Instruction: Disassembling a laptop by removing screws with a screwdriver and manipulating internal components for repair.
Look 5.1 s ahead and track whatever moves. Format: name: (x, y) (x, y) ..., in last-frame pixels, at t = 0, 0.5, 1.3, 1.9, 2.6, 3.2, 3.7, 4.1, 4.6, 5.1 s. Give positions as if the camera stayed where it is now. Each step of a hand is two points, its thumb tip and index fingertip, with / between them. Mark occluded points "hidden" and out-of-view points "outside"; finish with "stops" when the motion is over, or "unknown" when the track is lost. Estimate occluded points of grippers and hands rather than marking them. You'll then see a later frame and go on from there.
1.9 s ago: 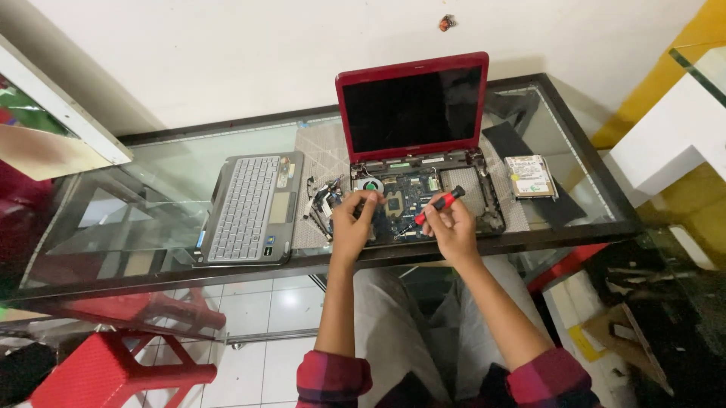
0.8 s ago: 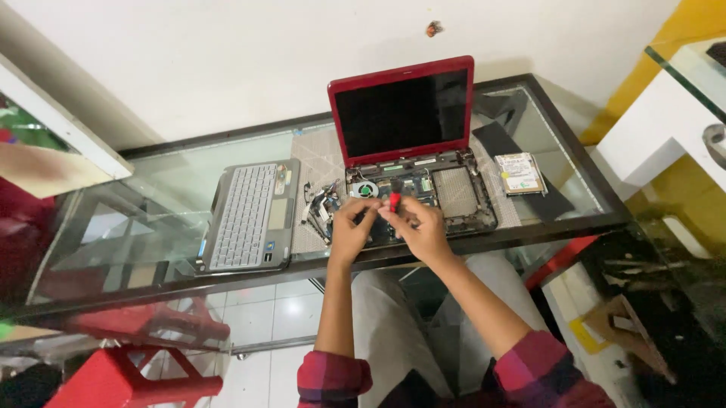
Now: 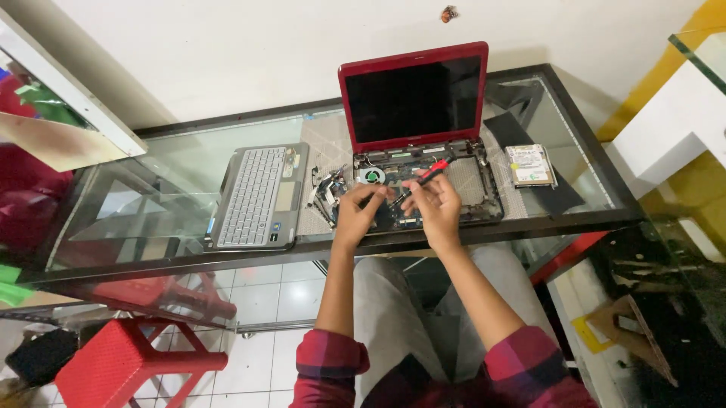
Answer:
red and black screwdriver: (423, 179) (481, 144) (494, 149) (502, 162) stops
left hand: (387, 187)/(391, 191) (385, 183)/(391, 187) (379, 189)/(385, 181) (378, 189)/(381, 189) (376, 190)/(382, 184) (375, 190)/(382, 185) (369, 194)/(360, 166) (370, 196)/(373, 187) (369, 193)/(373, 191) (355, 197)/(371, 192)
right hand: (413, 185)/(416, 173) (479, 141)/(482, 134) (485, 165)/(494, 151) (429, 170)/(433, 164) (423, 173)/(428, 160) (424, 174)/(430, 161) (422, 174)/(430, 158) (424, 173)/(429, 171) stops

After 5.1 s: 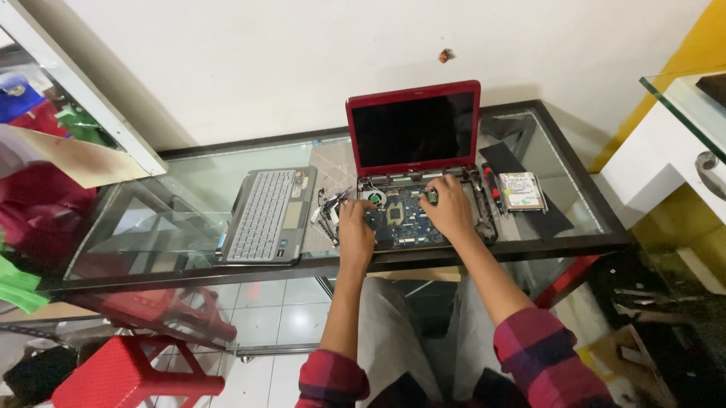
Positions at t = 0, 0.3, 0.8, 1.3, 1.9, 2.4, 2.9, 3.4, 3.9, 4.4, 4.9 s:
left hand: (358, 216)/(373, 211) (387, 244)/(385, 224) (391, 237)/(395, 233) (391, 235)/(387, 230) (391, 234)/(382, 229) (387, 225)/(379, 225) (384, 226)/(377, 223) (393, 239)/(383, 215) (361, 210)/(360, 196) (361, 210)/(358, 199) (355, 184)/(353, 175)
right hand: (423, 196)/(428, 192) (423, 197)/(428, 191) (441, 180)/(439, 174) (439, 184)/(439, 183) (452, 207)/(447, 198) (444, 234)/(458, 226) (445, 238)/(454, 230) (447, 236)/(455, 229) (448, 199)/(456, 198) (457, 194)/(463, 196) (456, 163)/(465, 151)

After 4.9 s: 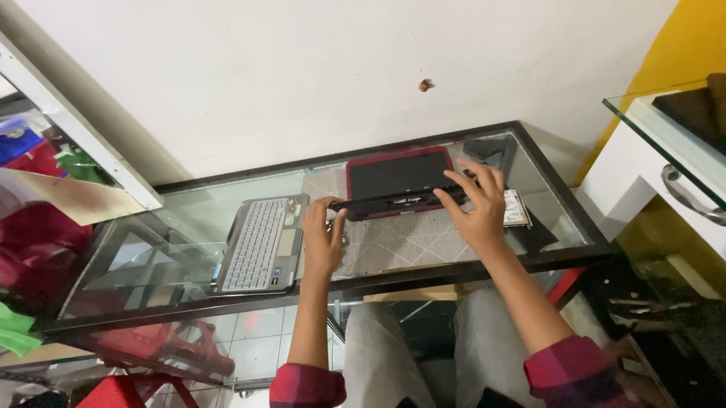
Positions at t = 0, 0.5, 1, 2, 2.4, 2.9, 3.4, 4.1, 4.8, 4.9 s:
red laptop with exposed motherboard: (403, 202) (404, 202) (404, 199) (403, 191) (403, 186) (402, 182) stops
left hand: (344, 210)/(342, 202) (342, 199)/(340, 193) (347, 202)/(344, 191) (349, 180)/(341, 184) (352, 181)/(345, 188) (352, 184)/(343, 183) (363, 189)/(337, 178) (385, 152)/(376, 127) stops
right hand: (438, 186)/(445, 175) (441, 210)/(488, 180) (459, 195)/(468, 183) (456, 175)/(468, 170) (452, 166)/(462, 161) (447, 171)/(462, 150) (401, 200)/(394, 166) (405, 205)/(392, 172) (405, 202)/(394, 172) (408, 200)/(404, 172)

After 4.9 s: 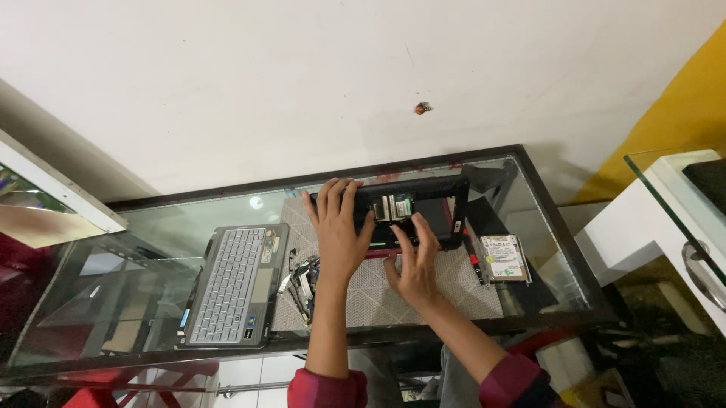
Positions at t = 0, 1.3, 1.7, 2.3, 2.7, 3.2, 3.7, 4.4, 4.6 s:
red laptop with exposed motherboard: (390, 222) (394, 243) (397, 257) (397, 261) (394, 245) (393, 238) stops
left hand: (372, 213)/(363, 184) (370, 259)/(367, 252) (372, 310)/(375, 307) (324, 323)/(323, 309) (329, 322)/(324, 303) (332, 304)/(324, 287) (336, 313)/(328, 292) stops
right hand: (396, 254)/(392, 228) (450, 295)/(438, 279) (494, 291)/(471, 326) (484, 315)/(467, 288) (478, 309)/(472, 282) (468, 299)/(459, 272) (470, 310)/(470, 287) (398, 245)/(401, 241) (380, 233)/(394, 228)

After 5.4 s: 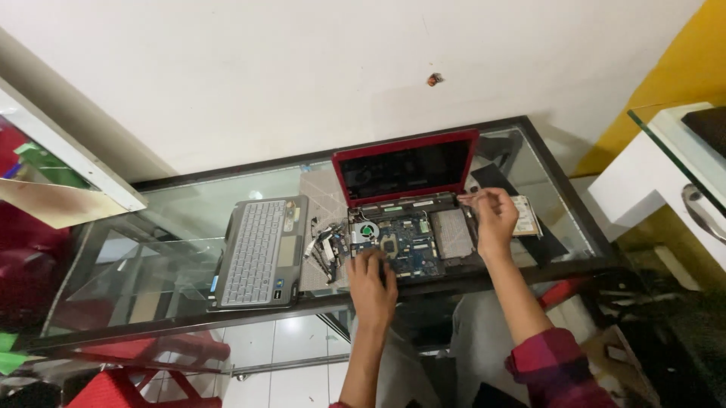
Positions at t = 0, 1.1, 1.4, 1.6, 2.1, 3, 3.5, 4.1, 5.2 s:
left hand: (385, 265)/(386, 257) (423, 241)/(422, 226) (417, 239)/(425, 224) (420, 239)/(423, 225) (424, 240)/(426, 219) (422, 239)/(428, 213) (423, 239)/(429, 216) stops
right hand: (484, 198)/(482, 195) (443, 219)/(442, 217) (441, 219)/(438, 217) (442, 222)/(439, 215) (434, 213)/(433, 210) (442, 230)/(439, 228) (445, 235)/(439, 229) (438, 234)/(438, 232) (438, 230)/(439, 226)

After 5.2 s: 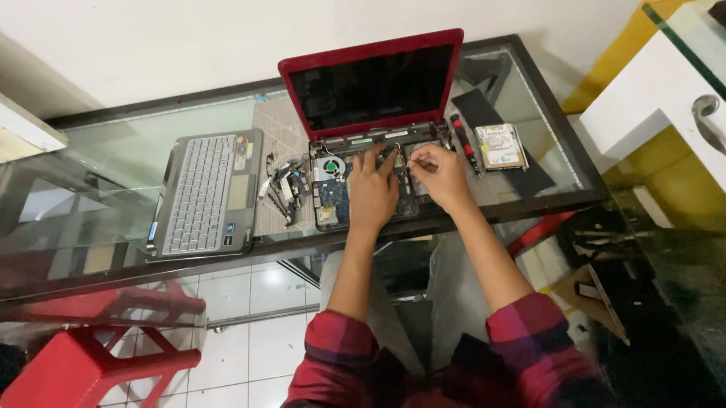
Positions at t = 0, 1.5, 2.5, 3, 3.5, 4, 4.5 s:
left hand: (390, 173)/(397, 152) (388, 172)/(397, 152) (390, 175)/(403, 162) (380, 168)/(396, 160) (350, 204)/(356, 191) (351, 205)/(354, 191) (335, 193)/(335, 172)
right hand: (409, 164)/(410, 159) (404, 166)/(409, 163) (411, 160)/(410, 162) (408, 164)/(409, 161) (429, 152)/(424, 145) (449, 154)/(450, 144) (456, 150)/(451, 149)

